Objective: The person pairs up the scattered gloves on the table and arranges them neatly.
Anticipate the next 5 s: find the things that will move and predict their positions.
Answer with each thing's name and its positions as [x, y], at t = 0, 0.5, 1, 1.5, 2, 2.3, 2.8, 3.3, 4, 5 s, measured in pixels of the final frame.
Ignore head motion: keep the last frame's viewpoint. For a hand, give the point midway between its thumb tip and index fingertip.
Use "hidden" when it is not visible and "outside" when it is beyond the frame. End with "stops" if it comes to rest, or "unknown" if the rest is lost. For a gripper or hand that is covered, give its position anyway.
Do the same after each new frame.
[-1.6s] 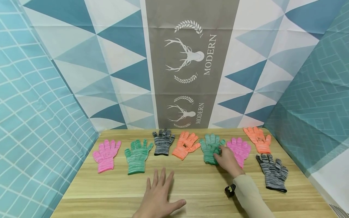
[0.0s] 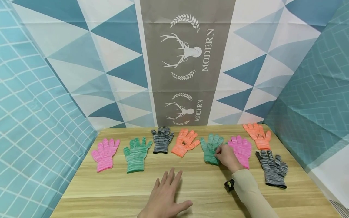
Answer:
green knit glove: [212, 149] [212, 151] [214, 154] [215, 156] [218, 152] [221, 147] [227, 143] [227, 141] [229, 140] [230, 139]
green knit glove: [136, 156] [136, 156] [136, 156] [136, 156] [136, 156] [136, 156] [136, 156] [137, 154] [141, 160] [152, 177]
left hand: [184, 187] [177, 178] [166, 165] [155, 163] [143, 157] [135, 154] [128, 152] [126, 158] [129, 169] [140, 183]
right hand: [213, 156] [213, 159] [216, 163] [218, 161] [222, 155] [227, 151] [234, 147] [234, 144] [237, 144] [238, 144]

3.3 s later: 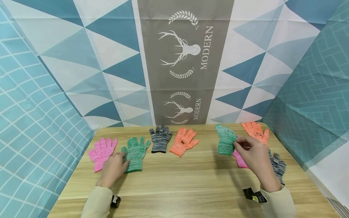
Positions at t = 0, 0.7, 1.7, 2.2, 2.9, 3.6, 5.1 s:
green knit glove: [226, 140] [228, 139] [229, 139] [229, 138] [226, 138] [219, 142] [190, 169]
green knit glove: [135, 154] [139, 161] [151, 178] [168, 187] [182, 193] [185, 190] [183, 193]
left hand: [123, 159] [127, 169] [138, 184] [156, 191] [171, 200] [174, 197] [163, 195]
right hand: [234, 144] [236, 144] [237, 143] [237, 141] [234, 141] [227, 145] [195, 171]

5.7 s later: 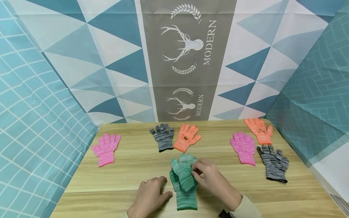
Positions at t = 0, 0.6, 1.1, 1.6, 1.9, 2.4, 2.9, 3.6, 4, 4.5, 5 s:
green knit glove: [185, 172] [184, 176] [187, 180] [186, 180] [187, 182] [186, 184] [186, 184] [188, 181] [192, 181] stops
green knit glove: [184, 190] [184, 190] [184, 190] [184, 190] [184, 190] [185, 187] [184, 187] [187, 185] [192, 183] stops
left hand: [165, 191] [166, 191] [166, 190] [167, 190] [167, 190] [169, 196] [171, 200] [172, 200] [176, 200] [185, 211] [184, 209]
right hand: [189, 174] [187, 179] [190, 184] [189, 184] [188, 188] [189, 198] [198, 172] [197, 165] [203, 166] [200, 166] [198, 166]

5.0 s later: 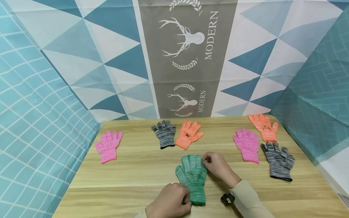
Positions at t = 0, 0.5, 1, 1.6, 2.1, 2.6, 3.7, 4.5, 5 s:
left hand: [184, 208] [179, 205] [187, 204] [188, 209] [189, 208] [178, 182] [178, 175] [174, 173] [173, 173]
right hand: [200, 164] [200, 160] [192, 154] [189, 156] [186, 157] [185, 159] [185, 159] [185, 159] [185, 178]

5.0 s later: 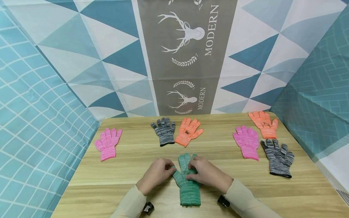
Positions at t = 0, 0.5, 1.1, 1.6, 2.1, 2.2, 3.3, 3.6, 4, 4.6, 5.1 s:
left hand: [172, 170] [169, 173] [178, 160] [171, 164] [171, 166] [171, 165] [171, 163] [178, 170] [184, 186] [179, 186] [177, 190]
right hand: [184, 176] [188, 180] [188, 180] [188, 180] [184, 158] [183, 155] [189, 152] [192, 158] [191, 159] [195, 161] [186, 186]

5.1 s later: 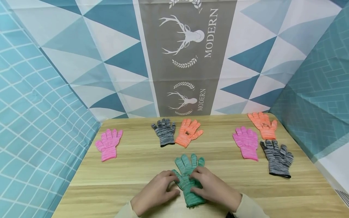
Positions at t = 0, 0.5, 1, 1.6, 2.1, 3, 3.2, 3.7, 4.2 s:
green knit glove: [190, 179] [195, 177] [207, 173] [211, 171] [212, 165] [216, 151] [216, 148] [218, 141] [218, 134]
green knit glove: [190, 181] [195, 179] [207, 175] [211, 173] [212, 167] [216, 153] [216, 149] [218, 142] [218, 135]
left hand: [177, 189] [182, 187] [195, 184] [187, 182] [175, 179] [161, 180] [159, 178] [157, 177] [154, 176]
right hand: [187, 186] [191, 188] [205, 184] [205, 186] [207, 179] [210, 162] [211, 157] [213, 148] [213, 143]

